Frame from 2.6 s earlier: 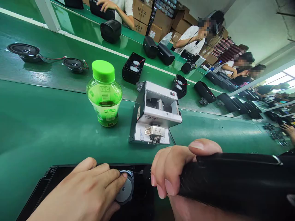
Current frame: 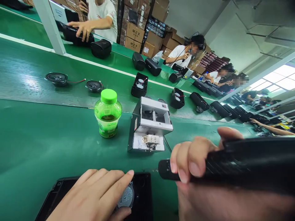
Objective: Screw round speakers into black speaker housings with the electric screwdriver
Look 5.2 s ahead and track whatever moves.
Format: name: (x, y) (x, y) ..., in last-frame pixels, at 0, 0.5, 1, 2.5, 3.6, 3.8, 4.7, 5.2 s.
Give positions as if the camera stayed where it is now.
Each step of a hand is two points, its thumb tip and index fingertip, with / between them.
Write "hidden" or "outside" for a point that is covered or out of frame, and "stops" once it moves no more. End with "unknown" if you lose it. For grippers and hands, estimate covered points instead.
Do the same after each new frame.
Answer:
black electric screwdriver: (244, 166) (252, 209) outside outside outside outside (288, 198) (221, 135)
round speaker with wire: hidden (126, 196) (125, 196) (130, 195) (128, 196) (127, 196) (129, 198) (133, 193)
black speaker housing: (99, 201) (96, 210) (96, 203) (107, 199) (108, 197) (107, 196) (103, 206) (114, 202)

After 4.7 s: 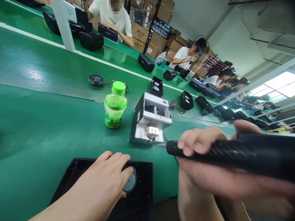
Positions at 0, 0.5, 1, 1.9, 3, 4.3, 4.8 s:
black electric screwdriver: (247, 153) (209, 120) (175, 141) (168, 147) (234, 126) hidden (170, 198)
round speaker with wire: (130, 181) (134, 176) stops
black speaker housing: (106, 187) (117, 182) (122, 185) (120, 183) (121, 180) (120, 181) (119, 181)
left hand: (122, 186)/(131, 173) (109, 183)/(126, 165) (109, 176)/(118, 170) (104, 172)/(111, 168) (100, 175)/(107, 166) (105, 170)/(111, 170) (104, 170)/(111, 170)

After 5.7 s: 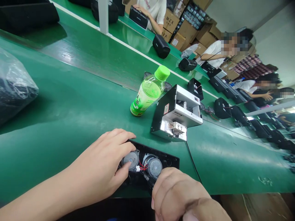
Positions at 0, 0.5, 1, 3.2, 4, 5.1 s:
left hand: (126, 157)/(133, 156) (124, 157)/(133, 157) (115, 159)/(131, 152) (118, 164)/(133, 158) (116, 158)/(131, 155) (118, 161)/(132, 155)

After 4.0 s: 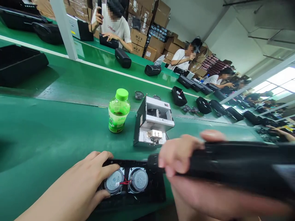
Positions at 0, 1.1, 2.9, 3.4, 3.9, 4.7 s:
black electric screwdriver: (240, 165) (201, 200) (289, 157) (217, 119) (162, 138) (139, 146)

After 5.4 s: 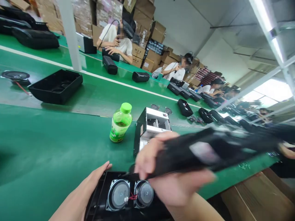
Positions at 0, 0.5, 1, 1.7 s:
black electric screwdriver: (194, 152) (213, 137) (195, 211) (125, 220)
left hand: (113, 209)/(110, 158) (111, 202)/(109, 152) outside/(105, 165) outside/(115, 161)
right hand: (221, 181)/(161, 141) (235, 154)/(184, 126) (165, 206)/(163, 198) (128, 215)/(95, 220)

